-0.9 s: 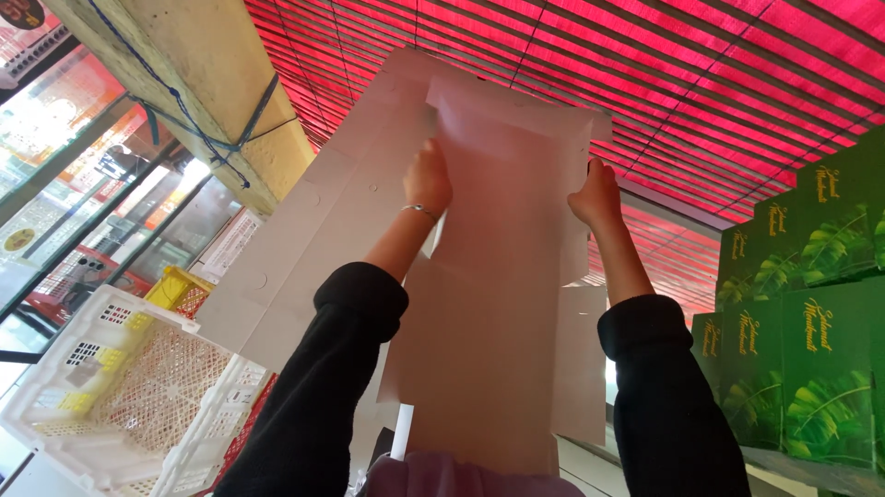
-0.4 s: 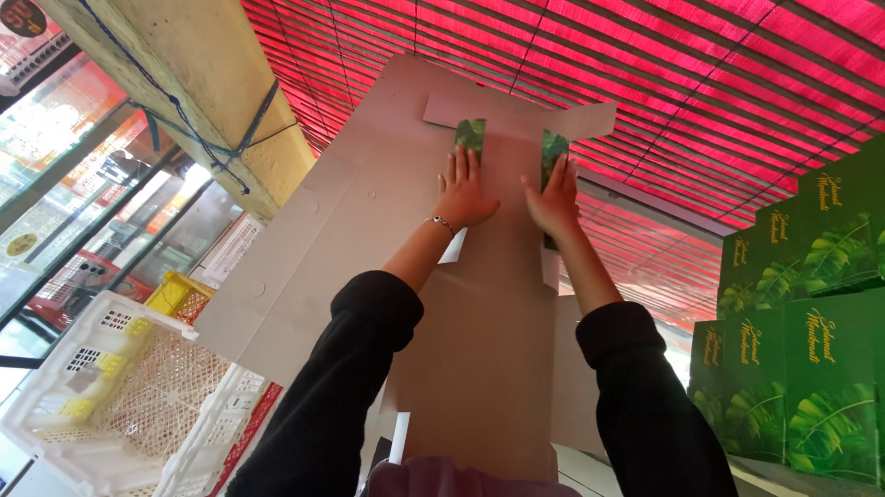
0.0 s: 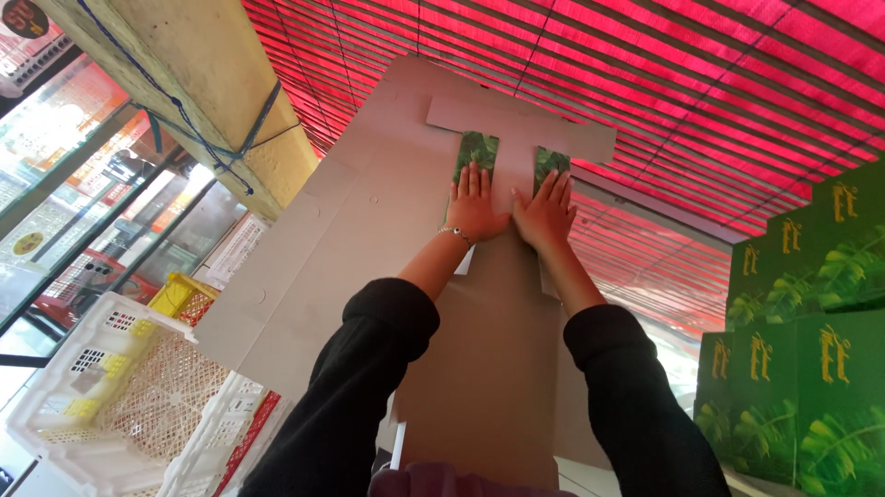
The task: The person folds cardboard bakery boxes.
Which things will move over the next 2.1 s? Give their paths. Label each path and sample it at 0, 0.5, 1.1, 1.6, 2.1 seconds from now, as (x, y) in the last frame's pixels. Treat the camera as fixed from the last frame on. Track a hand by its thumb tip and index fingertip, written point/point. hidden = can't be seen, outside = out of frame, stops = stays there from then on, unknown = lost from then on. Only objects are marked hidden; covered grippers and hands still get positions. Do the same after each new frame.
unfolded cardboard box blank with green-printed flaps: (498, 283) (498, 288) (524, 282) (567, 250) (598, 232)
left hand: (507, 215)/(480, 168) (489, 206)/(474, 166) (468, 176)/(469, 144) (503, 175)/(514, 126) (542, 138)/(535, 102)
right hand: (513, 190)/(557, 169) (533, 189)/(559, 170) (616, 200)/(628, 160) (672, 214)/(716, 173) (704, 247)/(760, 215)

